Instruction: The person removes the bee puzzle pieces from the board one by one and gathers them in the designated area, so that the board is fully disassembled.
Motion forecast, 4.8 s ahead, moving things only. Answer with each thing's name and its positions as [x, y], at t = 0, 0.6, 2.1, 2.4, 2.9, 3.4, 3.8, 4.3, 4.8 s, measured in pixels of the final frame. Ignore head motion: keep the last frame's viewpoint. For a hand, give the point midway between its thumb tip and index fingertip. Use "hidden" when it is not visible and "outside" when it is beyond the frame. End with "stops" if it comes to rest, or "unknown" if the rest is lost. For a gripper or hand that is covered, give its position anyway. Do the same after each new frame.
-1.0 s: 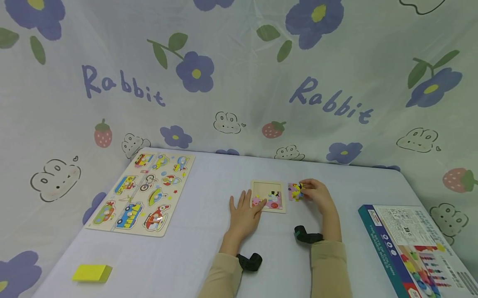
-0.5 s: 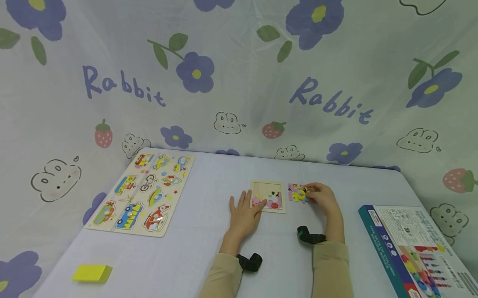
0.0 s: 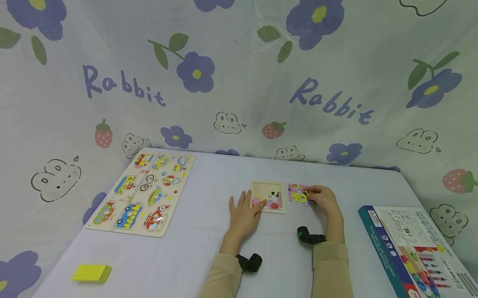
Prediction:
right hand: [304, 194] [304, 194] [283, 186] [277, 190] [274, 193] [272, 197] [270, 198] [271, 194] [279, 190]

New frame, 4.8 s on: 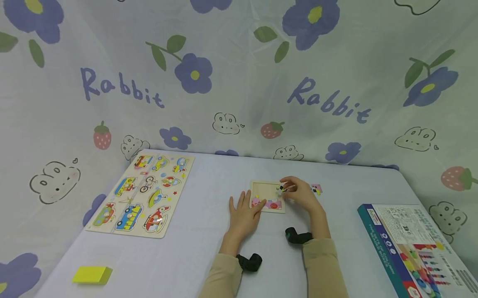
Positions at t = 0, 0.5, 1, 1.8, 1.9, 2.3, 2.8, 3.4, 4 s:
black-and-white bee-tail puzzle piece: [282, 190] [291, 184] [300, 183] [315, 192] [316, 193] [315, 195] [315, 195] [315, 195] hidden
right hand: [278, 189] [288, 186] [298, 184] [319, 191] [319, 192] [319, 196] [319, 196] [314, 188] [293, 184]

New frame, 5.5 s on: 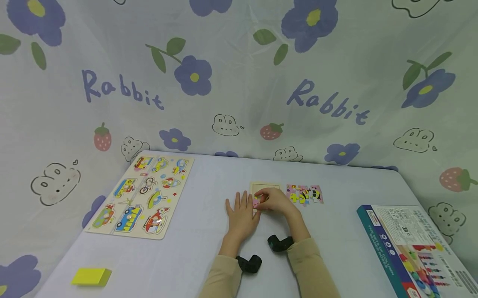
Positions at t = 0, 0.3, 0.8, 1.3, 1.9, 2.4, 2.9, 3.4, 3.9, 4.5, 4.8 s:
pink corner puzzle piece: [256, 203] [256, 203] [257, 203] [262, 201] [280, 197] [289, 199] [292, 205] stops
right hand: [251, 204] [250, 204] [252, 205] [257, 199] [278, 193] [288, 196] [289, 200] [290, 201] [288, 197] [275, 198] [269, 199]

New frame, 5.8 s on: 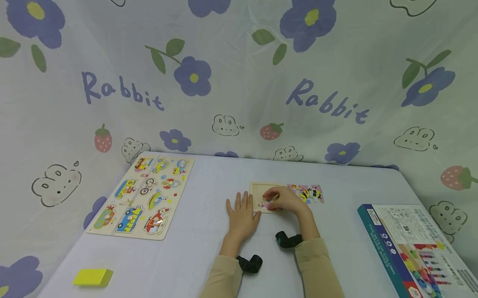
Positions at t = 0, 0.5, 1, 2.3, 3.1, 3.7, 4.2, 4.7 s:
pink-and-lilac edge puzzle piece: [267, 204] [267, 203] [269, 201] [294, 196] [304, 202] [305, 205] stops
right hand: [261, 204] [261, 205] [263, 201] [293, 194] [304, 200] [306, 203] [305, 199] [296, 196]

